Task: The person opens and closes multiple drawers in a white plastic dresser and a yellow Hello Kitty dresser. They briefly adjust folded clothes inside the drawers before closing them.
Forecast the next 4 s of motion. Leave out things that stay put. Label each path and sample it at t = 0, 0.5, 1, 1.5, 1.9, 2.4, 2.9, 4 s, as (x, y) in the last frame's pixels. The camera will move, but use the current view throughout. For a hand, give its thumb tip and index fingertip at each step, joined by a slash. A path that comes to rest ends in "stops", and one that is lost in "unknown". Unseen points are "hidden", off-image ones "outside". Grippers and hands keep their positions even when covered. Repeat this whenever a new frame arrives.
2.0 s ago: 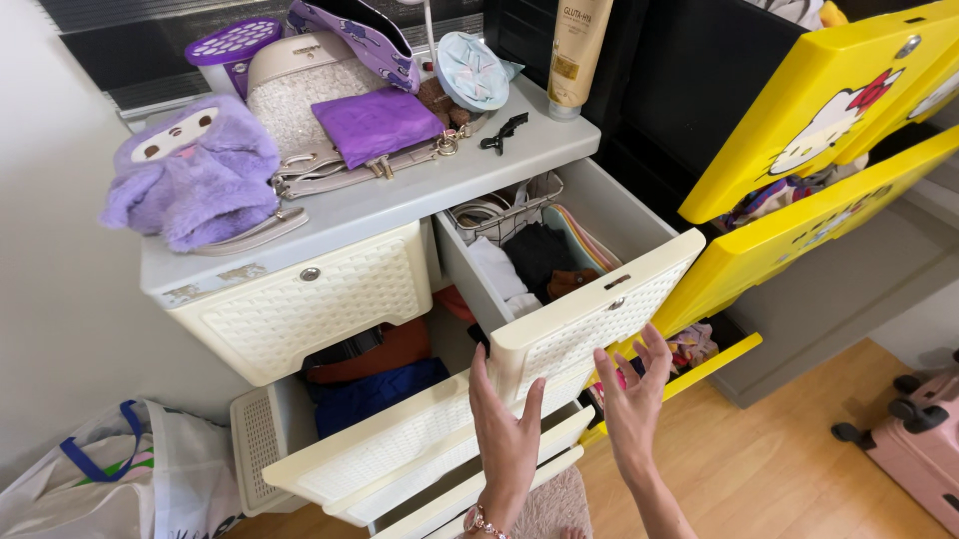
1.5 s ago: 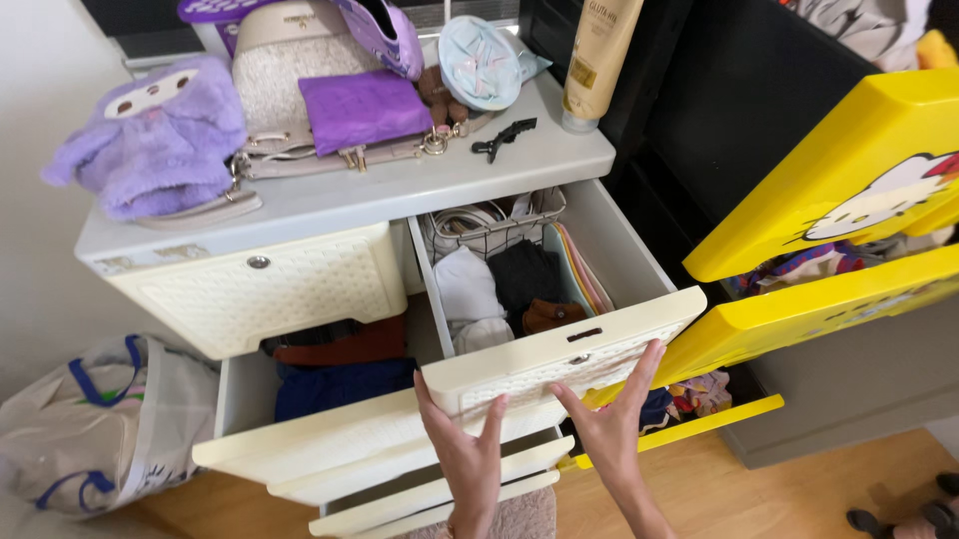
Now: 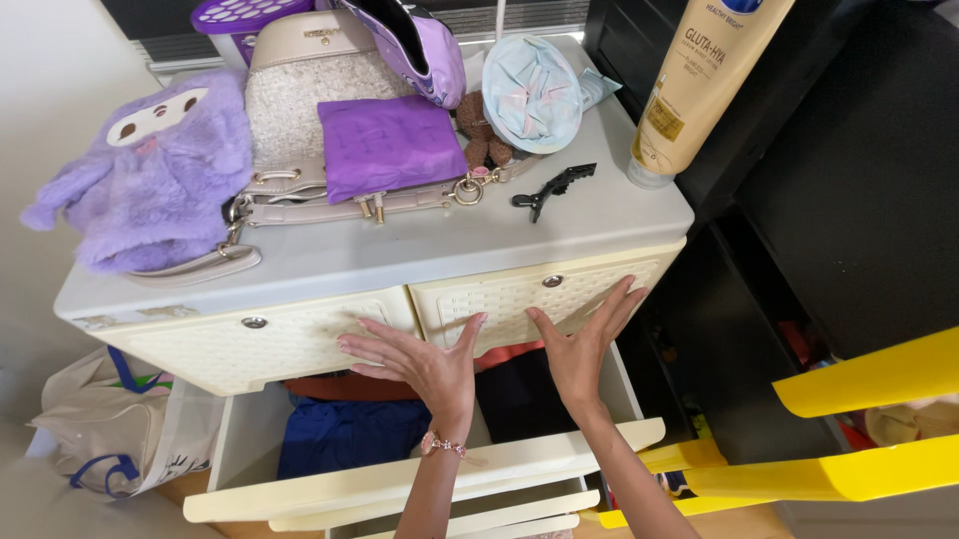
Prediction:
wide cream plastic drawer: (427, 479) (427, 479) (427, 479) (442, 479) (437, 479) (423, 439) (415, 388) (412, 366)
left hand: (485, 320)/(360, 327) (479, 327)/(356, 327) (412, 445)/(301, 480) (394, 489)/(312, 503) (390, 485)/(302, 500) (382, 450)/(303, 461) (378, 401)/(308, 400) (374, 381)/(316, 372)
right hand: (528, 312)/(632, 279) (527, 324)/(625, 287) (492, 489)/(502, 453) (519, 482)/(581, 455) (508, 457)/(575, 448) (493, 422)/(562, 416) (475, 371)/(541, 360) (458, 396)/(451, 380)

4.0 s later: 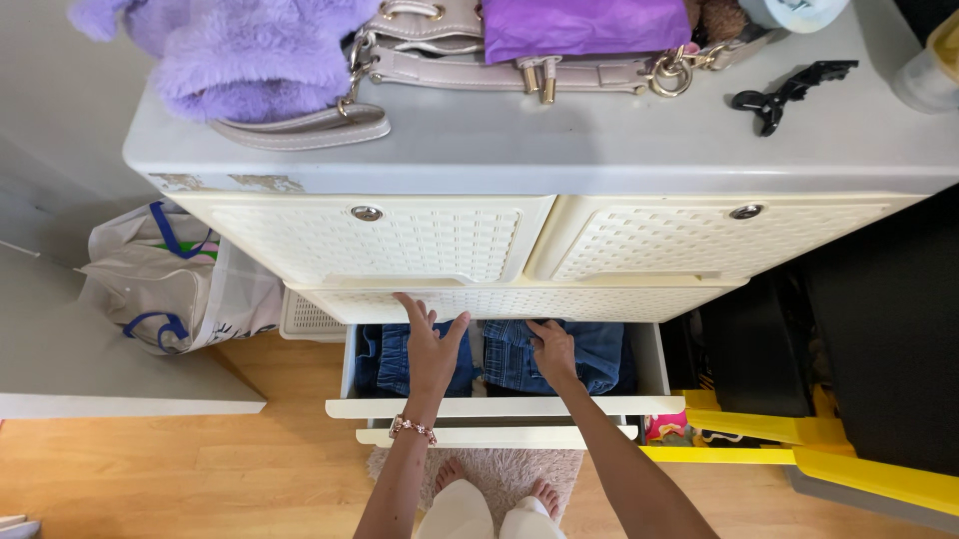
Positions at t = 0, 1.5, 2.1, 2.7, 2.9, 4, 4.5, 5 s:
wide cream plastic drawer: (509, 304) (507, 339) (510, 341) (504, 336) (504, 336) (512, 352) (507, 314) (508, 309)
left hand: (467, 314)/(395, 291) (429, 354)/(482, 342) (424, 359)/(483, 345) (440, 356)/(482, 358) (517, 384)/(517, 381) (462, 356)/(373, 358) (462, 314)/(376, 317) (466, 318)/(451, 316)
right hand: (533, 340)/(527, 321) (530, 370)/(527, 357) (526, 367)/(527, 361) (532, 395)/(526, 378) (599, 386)/(597, 383) (591, 359)/(676, 356) (585, 316)/(666, 316) (511, 380)/(513, 329)

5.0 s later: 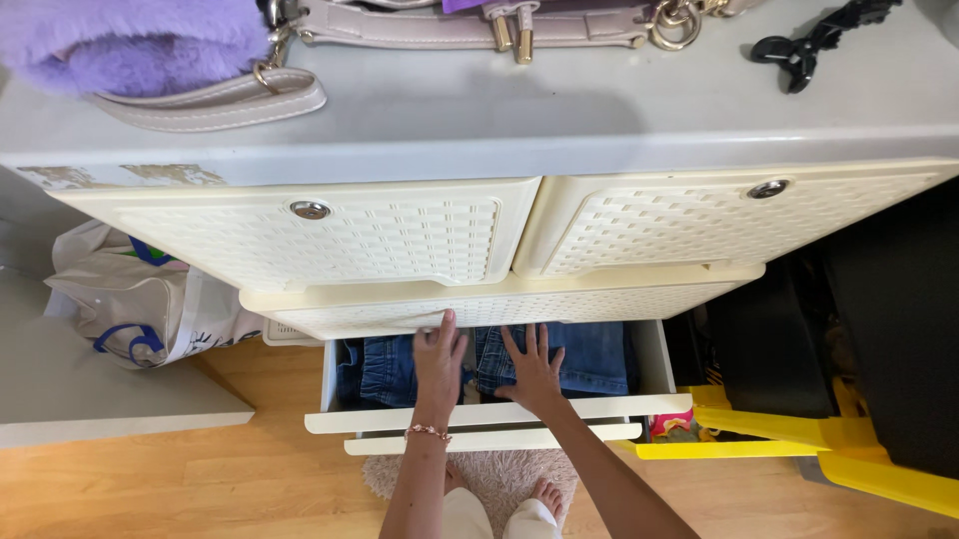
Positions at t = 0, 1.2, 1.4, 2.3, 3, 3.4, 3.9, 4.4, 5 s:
wide cream plastic drawer: (499, 307) (490, 335) (480, 333) (482, 304) (483, 295) (512, 329) stops
left hand: (452, 319)/(436, 317) (437, 350)/(459, 348) (428, 352)/(447, 352) (453, 324)/(447, 322) (461, 304)/(443, 312) (473, 414)/(429, 382) (401, 460)/(385, 412) (434, 432)/(338, 427) (444, 422)/(353, 432)
right hand: (505, 386)/(505, 328) (481, 384)/(512, 342) (471, 368)/(494, 331) (476, 374)/(485, 332) (486, 371)/(492, 327) (544, 440)/(548, 398) (596, 437)/(598, 402) (595, 422)/(674, 428) (596, 414)/(657, 398)

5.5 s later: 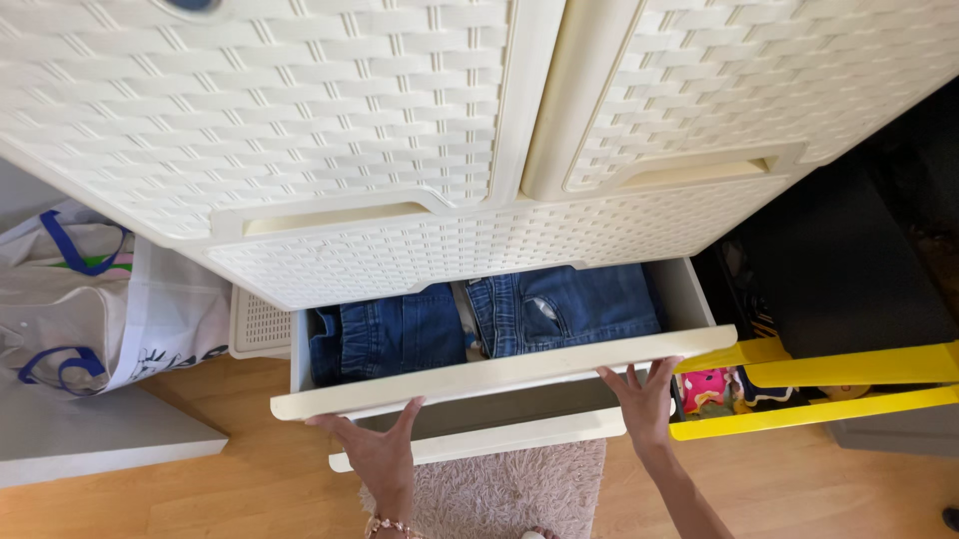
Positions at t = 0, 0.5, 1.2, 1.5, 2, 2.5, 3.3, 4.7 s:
wide cream plastic drawer: (506, 376) (500, 349) (501, 353) (501, 353) (501, 353) (501, 353) (511, 370) (516, 290)
wide cream plastic drawer: (487, 440) (487, 440) (487, 440) (487, 440) (487, 440) (487, 440) (487, 440) (519, 416)
left hand: (420, 398)/(305, 424) (426, 374)/(325, 379) (528, 317)/(504, 281) (527, 312)/(503, 276) (520, 311)/(497, 275) (525, 307)/(501, 270) (444, 387)/(339, 404) (421, 375)/(384, 427)
right hand: (602, 369)/(676, 344) (602, 347)/(678, 313) (518, 304)/(521, 275) (516, 296)/(520, 268) (508, 293)/(510, 261) (520, 295)/(532, 258) (616, 360)/(684, 337) (635, 370)/(641, 381)

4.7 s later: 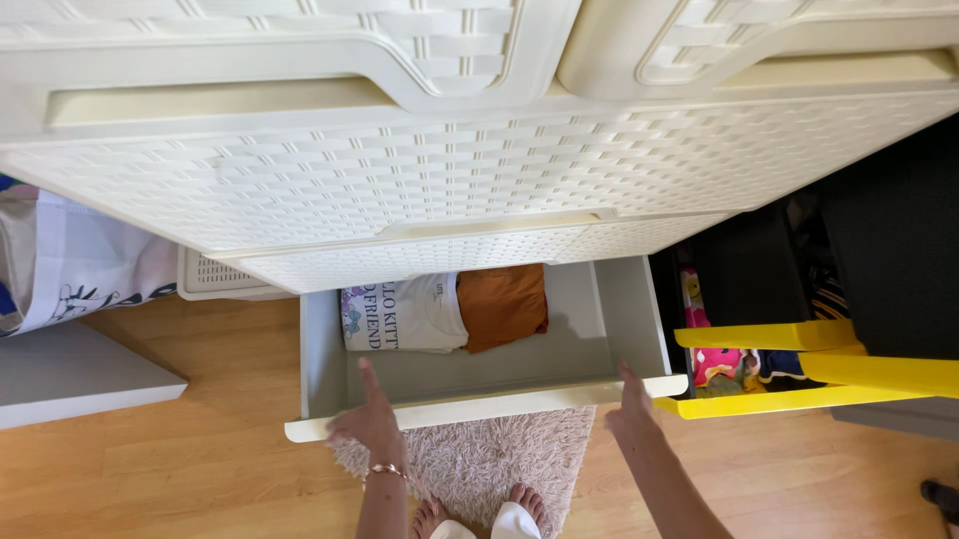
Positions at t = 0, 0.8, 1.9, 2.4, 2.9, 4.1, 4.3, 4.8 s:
wide cream plastic drawer: (487, 407) (486, 295) (484, 251) stops
wide cream plastic drawer: hidden (486, 401) (486, 401) (473, 419) (466, 411) (479, 294) (480, 290) (483, 284)
left hand: (372, 351)/(325, 411) (289, 323)/(347, 311) (338, 398)/(368, 400) (375, 403)/(400, 402) (402, 415)/(389, 407) (313, 291)/(382, 292) (310, 287)/(380, 290) (314, 280)/(387, 279)
right hand: (622, 363)/(627, 376) (610, 290)/(595, 281) (588, 393)/(591, 399) (572, 391)/(560, 394) (558, 390)/(560, 396) (568, 296)/(571, 267) (567, 293)/(570, 270) (572, 276)/(573, 254)

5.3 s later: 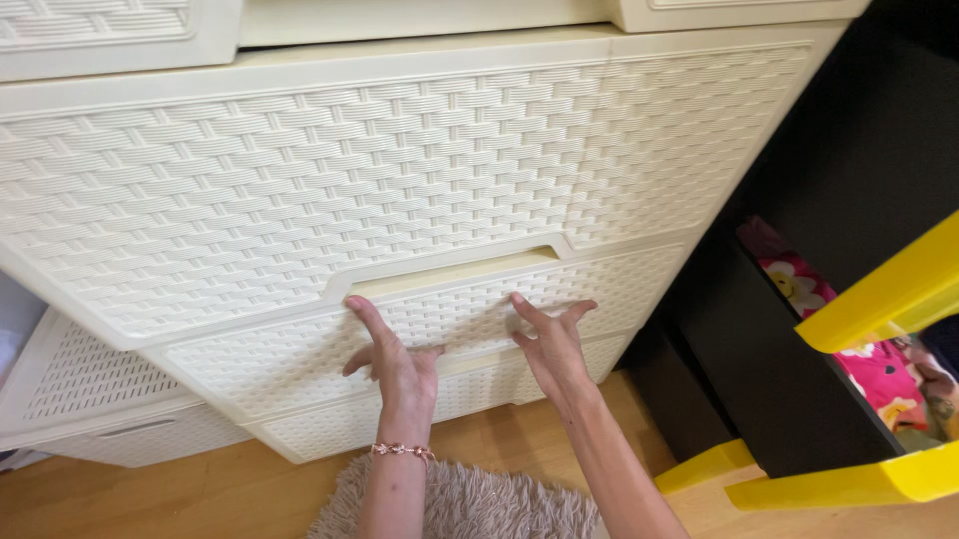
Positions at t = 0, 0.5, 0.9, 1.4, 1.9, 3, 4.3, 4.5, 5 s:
left hand: (353, 297)/(346, 372) (436, 240)/(269, 246) (444, 239)/(283, 237) (485, 248)/(307, 239) unknown
right hand: (517, 302)/(592, 309) (533, 245)/(649, 197) (544, 235)/(647, 190) (536, 242)/(601, 201) outside unknown

